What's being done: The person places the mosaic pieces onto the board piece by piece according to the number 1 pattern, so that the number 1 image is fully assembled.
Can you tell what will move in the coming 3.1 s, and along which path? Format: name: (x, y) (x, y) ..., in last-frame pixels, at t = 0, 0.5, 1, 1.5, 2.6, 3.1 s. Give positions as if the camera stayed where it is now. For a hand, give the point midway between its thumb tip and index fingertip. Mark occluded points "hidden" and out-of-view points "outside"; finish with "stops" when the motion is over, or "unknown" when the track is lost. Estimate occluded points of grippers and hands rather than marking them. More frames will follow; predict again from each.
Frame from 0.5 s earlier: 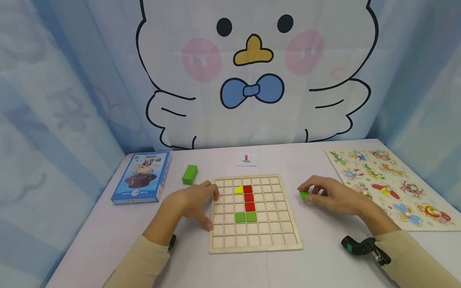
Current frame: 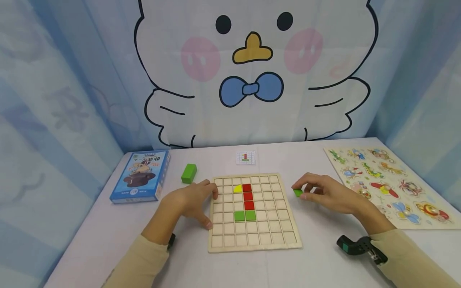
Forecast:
flat green square mosaic tile: (297, 192) (286, 194) (278, 194) (272, 193) (261, 209) (260, 213)
right hand: (298, 192) (286, 193) (278, 194) (273, 193) (260, 209) (258, 212)

